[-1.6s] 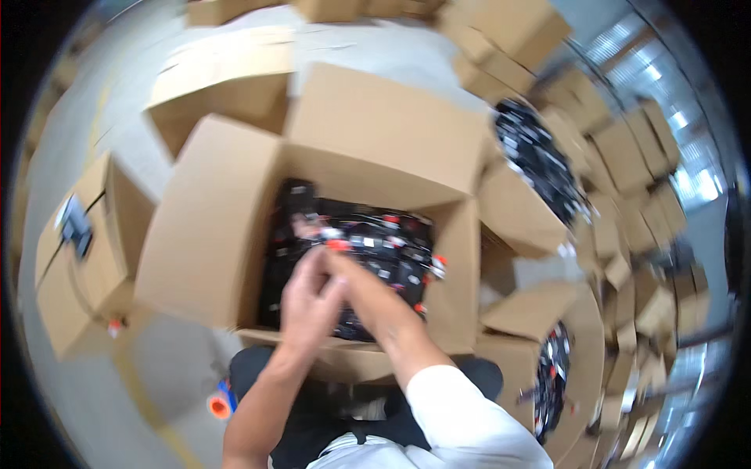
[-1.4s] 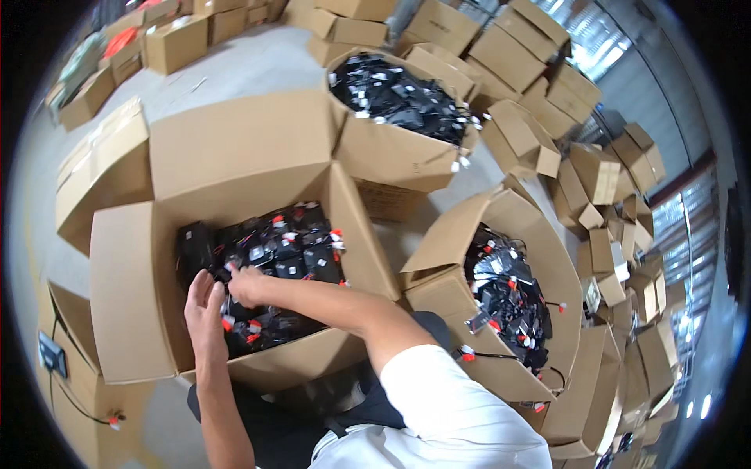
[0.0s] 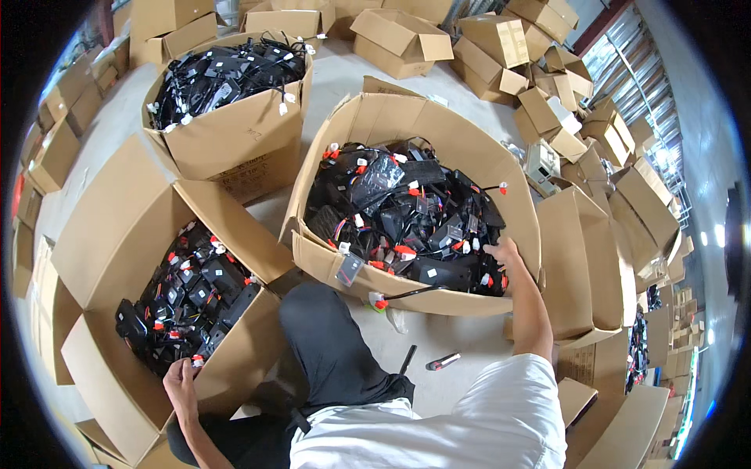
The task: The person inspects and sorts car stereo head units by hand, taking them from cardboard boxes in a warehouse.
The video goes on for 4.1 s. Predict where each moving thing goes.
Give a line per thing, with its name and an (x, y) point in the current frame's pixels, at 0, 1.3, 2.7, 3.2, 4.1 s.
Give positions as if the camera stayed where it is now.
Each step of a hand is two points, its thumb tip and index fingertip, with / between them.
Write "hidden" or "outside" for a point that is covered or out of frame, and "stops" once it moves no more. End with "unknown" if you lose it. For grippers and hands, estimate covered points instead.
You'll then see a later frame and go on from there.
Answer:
black head unit with cable harness: (460, 272) (387, 215) (216, 407) (205, 385) (84, 212)
left hand: (185, 362)/(190, 363) (219, 304)/(169, 269) (198, 411)/(210, 381) (177, 401)/(173, 368) (209, 355)/(212, 342)
right hand: (483, 246)/(495, 247) (451, 152)/(445, 135) (262, 443)/(237, 449) (191, 386)/(166, 330) (105, 170)/(112, 166)

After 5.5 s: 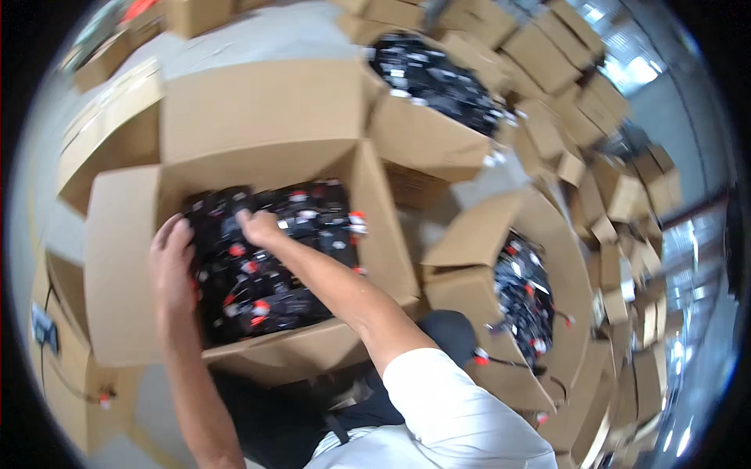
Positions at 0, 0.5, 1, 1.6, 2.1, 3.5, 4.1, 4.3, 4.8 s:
black head unit with glossy screen: hidden hidden hidden (576, 265) (273, 271) (365, 256) (322, 325) (308, 319) (316, 353)
black head unit with mounting bracket: hidden hidden hidden hidden hidden (446, 333) (390, 275) (344, 326) (329, 337)
left hand: (184, 219)/(185, 213) (247, 255)/(248, 252) (275, 295)/(274, 291) (446, 291)/(436, 250) (261, 261)/(285, 240) (358, 273)/(386, 265) (301, 312)/(331, 302) (322, 319)/(341, 300) (352, 367)/(335, 315)
right hand: (247, 210)/(260, 219) (534, 227)/(536, 229) (533, 275)/(530, 271) (657, 232)/(646, 219) (557, 261)/(555, 242) (518, 262)/(489, 279) (416, 260)/(422, 259) (374, 304)/(384, 302) (416, 297)/(425, 242)

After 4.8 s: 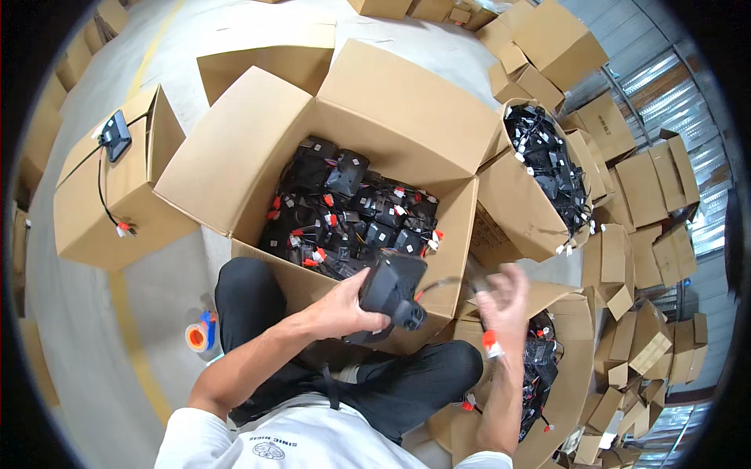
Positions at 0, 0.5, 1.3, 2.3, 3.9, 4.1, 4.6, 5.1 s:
black head unit with glossy screen: (366, 299) (382, 235) hidden hidden hidden hidden hidden hidden
black head unit with mounting bracket: (392, 287) (447, 244) (379, 173) (386, 181) (370, 182) stops
black head unit with film-covered screen: (499, 427) (499, 427) (499, 427) (499, 427) (499, 427) (499, 427) (496, 417) (558, 367)
left hand: (389, 325)/(398, 281) (390, 239)/(402, 235) (349, 187)/(351, 184) (319, 177)/(334, 160) (348, 228)/(349, 221) (345, 256)/(347, 251) (341, 255)/(342, 246) (512, 389)/(540, 373)
right hand: (469, 299)/(494, 267) (484, 267)/(485, 225) (401, 187)/(395, 184) (396, 190)/(398, 187) (545, 340)/(543, 334) (528, 402)/(528, 401) (492, 422)/(496, 414) (570, 354)/(560, 342)

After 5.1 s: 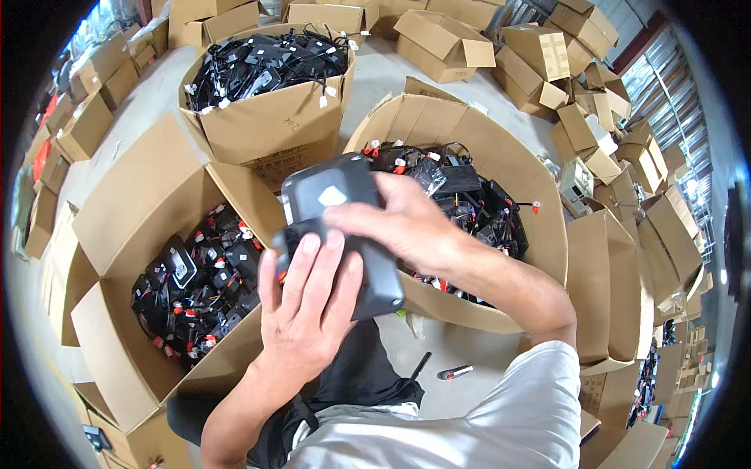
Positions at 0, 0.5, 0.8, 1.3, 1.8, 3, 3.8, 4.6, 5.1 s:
black head unit with film-covered screen: (343, 238) (89, 279) (131, 285) (160, 283) (143, 284) (109, 240) hidden hidden hidden
black head unit with white label: hidden (488, 288) (481, 287) (486, 107) (173, 267) (141, 204) (216, 231) (202, 239) (202, 239)
left hand: (352, 299)/(344, 261) (96, 318)/(80, 300) (117, 313)/(117, 304) (131, 309)/(132, 296) (138, 316)/(137, 295) (193, 328)/(192, 309) (112, 295)/(127, 285) (146, 296)/(154, 290) (218, 322)/(217, 321)
right hand: (336, 209)/(327, 206) (498, 272)/(505, 258) (489, 285)/(493, 273) (531, 93)/(532, 73) (171, 234)/(179, 188) (156, 192)/(159, 196) (213, 234)/(226, 240) (189, 222)/(202, 216) (413, 184)/(433, 166)

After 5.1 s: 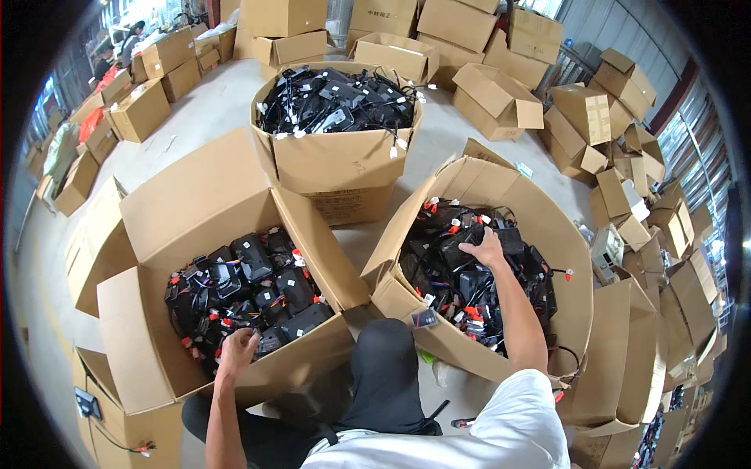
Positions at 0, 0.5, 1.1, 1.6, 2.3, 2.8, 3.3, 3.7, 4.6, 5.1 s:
black head unit with film-covered screen: (464, 247) (448, 240) (304, 299) (156, 370) (253, 329) (244, 362) hidden hidden hidden hidden
black head unit with vented back: (509, 240) (509, 240) (509, 240) (488, 242) (462, 164) (259, 349) (287, 341) (272, 331) (229, 332) (300, 389)
left hand: (254, 340)/(251, 338) (248, 340)/(245, 335) (303, 310)/(289, 277) (157, 378)/(163, 359) (227, 334)/(251, 316) (242, 346)/(273, 322) (289, 355)/(300, 327) (274, 353)/(280, 321) (223, 352)/(234, 324) (311, 415)/(308, 363)
right hand: (458, 241)/(478, 226) (471, 237)/(463, 234) (375, 328)/(361, 303) (492, 239)/(506, 239) (505, 186)/(513, 158) (310, 359)/(298, 362) (349, 371)/(341, 342) (434, 274)/(432, 269) (472, 238)/(465, 252) (314, 359)/(297, 315)

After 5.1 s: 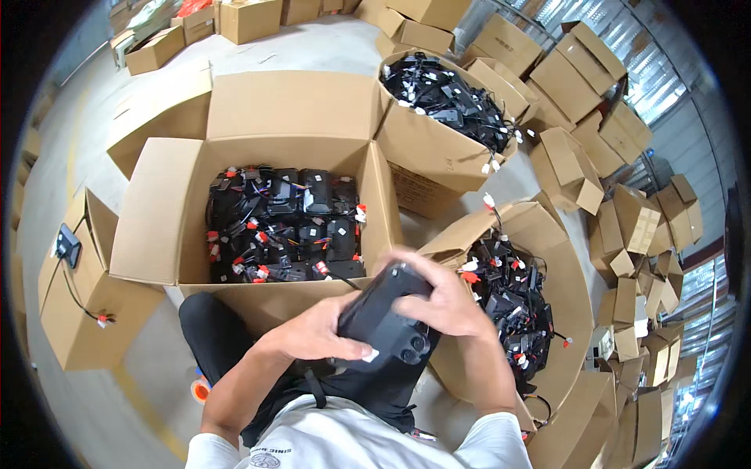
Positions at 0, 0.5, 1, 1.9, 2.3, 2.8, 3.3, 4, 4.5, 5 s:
black head unit with film-covered screen: hidden (331, 305) (291, 284) hidden hidden hidden hidden hidden hidden hidden
black head unit with vented back: (385, 317) (341, 327) (301, 308) (345, 147) (358, 186) (359, 201) (366, 200) (381, 197) stops
black head unit with cable harness: hidden hidden hidden hidden hidden hidden hidden (465, 273) (520, 250) (254, 171)
left hand: (368, 349)/(380, 301) (304, 330)/(298, 303) (277, 313)/(249, 276) (293, 247)/(297, 240) (204, 158)/(242, 151) (222, 162)/(252, 159) (253, 185)/(267, 188) (295, 261)/(294, 259) (356, 252)/(356, 242) (253, 178)/(264, 167)
right hand: (405, 297)/(403, 253) (376, 281)/(360, 289) (357, 265)/(334, 268) (371, 160)/(365, 157) (366, 185)/(368, 190) (365, 199)/(362, 212) (329, 165)/(339, 173) (459, 275)/(464, 284) (555, 238)/(545, 236) (496, 241)/(498, 246)

